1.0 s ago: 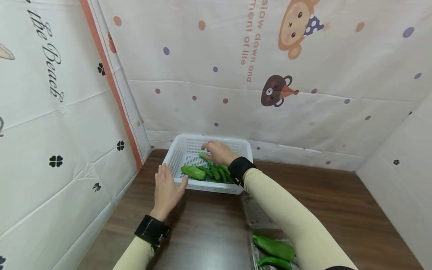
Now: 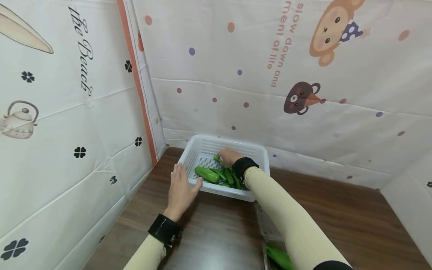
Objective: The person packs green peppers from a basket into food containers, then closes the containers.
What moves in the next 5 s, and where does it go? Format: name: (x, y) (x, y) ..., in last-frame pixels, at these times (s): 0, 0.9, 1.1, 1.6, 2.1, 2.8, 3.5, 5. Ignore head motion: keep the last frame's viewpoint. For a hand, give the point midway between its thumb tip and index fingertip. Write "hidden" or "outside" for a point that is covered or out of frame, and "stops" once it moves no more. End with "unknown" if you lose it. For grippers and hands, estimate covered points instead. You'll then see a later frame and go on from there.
curved green pepper: (218, 160) (218, 159) (218, 159) (217, 159) (217, 163) (225, 166) (236, 169) (263, 185)
right hand: (219, 163) (218, 166) (217, 165) (218, 165) (219, 165) (224, 167) (236, 172) (266, 188)

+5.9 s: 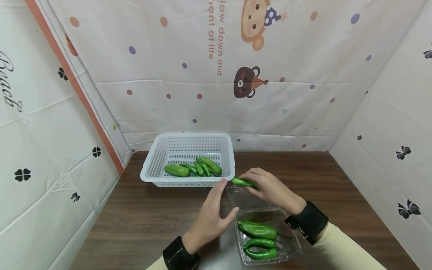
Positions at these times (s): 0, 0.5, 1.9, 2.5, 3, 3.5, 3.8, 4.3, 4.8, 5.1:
curved green pepper: (244, 183) (255, 194) (263, 211) (262, 215) (261, 216) (261, 217) stops
left hand: (233, 196) (243, 206) (258, 237) stops
right hand: (245, 187) (257, 198) (265, 216) (264, 220) stops

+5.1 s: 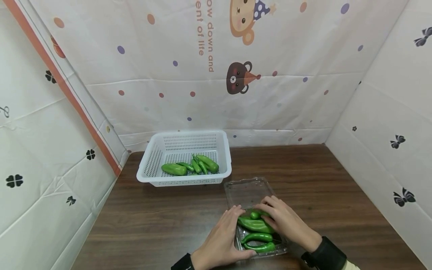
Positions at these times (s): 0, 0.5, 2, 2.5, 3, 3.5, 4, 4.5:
left hand: (253, 234) (244, 218) (196, 185) (186, 180) (177, 175) (167, 173) (157, 173) (156, 173)
right hand: (261, 216) (256, 209) (199, 158) (195, 158) (194, 167) stops

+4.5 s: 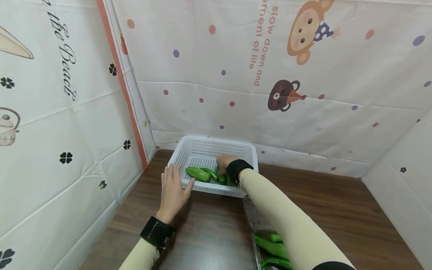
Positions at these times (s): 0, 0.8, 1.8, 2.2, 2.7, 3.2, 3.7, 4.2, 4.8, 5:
pair of slender green peppers: (223, 177) (222, 178) (218, 166) (219, 165) (222, 170) (223, 171) (222, 167) (218, 162) (221, 162) (223, 163)
left hand: (186, 174) (188, 175) (188, 176) (188, 176) (188, 176) (189, 176) (192, 177) (201, 178) (216, 181) (220, 183)
right hand: (223, 175) (220, 175) (220, 170) (219, 164) (223, 167) (227, 172) (227, 166) (221, 161) (225, 164) (226, 166)

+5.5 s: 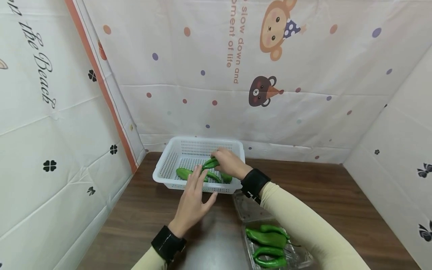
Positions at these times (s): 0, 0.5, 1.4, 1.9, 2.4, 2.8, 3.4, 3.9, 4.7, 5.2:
pair of slender green peppers: (211, 163) (215, 167) (228, 173) (239, 180) (254, 189) (263, 199) (274, 213) (275, 218) (277, 225) (276, 227)
left hand: (212, 183) (217, 187) (225, 192) (234, 199) (245, 211) (252, 219) (256, 224) (262, 230) (271, 245) (266, 244)
right hand: (214, 166) (217, 169) (230, 175) (243, 182) (259, 192) (268, 202) (279, 217) (281, 223) (282, 230) (282, 235)

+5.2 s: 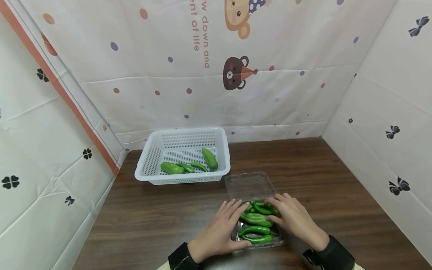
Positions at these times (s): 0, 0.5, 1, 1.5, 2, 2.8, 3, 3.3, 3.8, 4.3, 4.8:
left hand: (252, 226) (246, 227) (239, 216) (224, 193) (211, 181) (177, 167) (169, 164) (161, 163) (153, 166) stops
right hand: (268, 215) (266, 216) (257, 210) (233, 181) (217, 162) (198, 146) (197, 146) (198, 149) (203, 153) (205, 158) (205, 161)

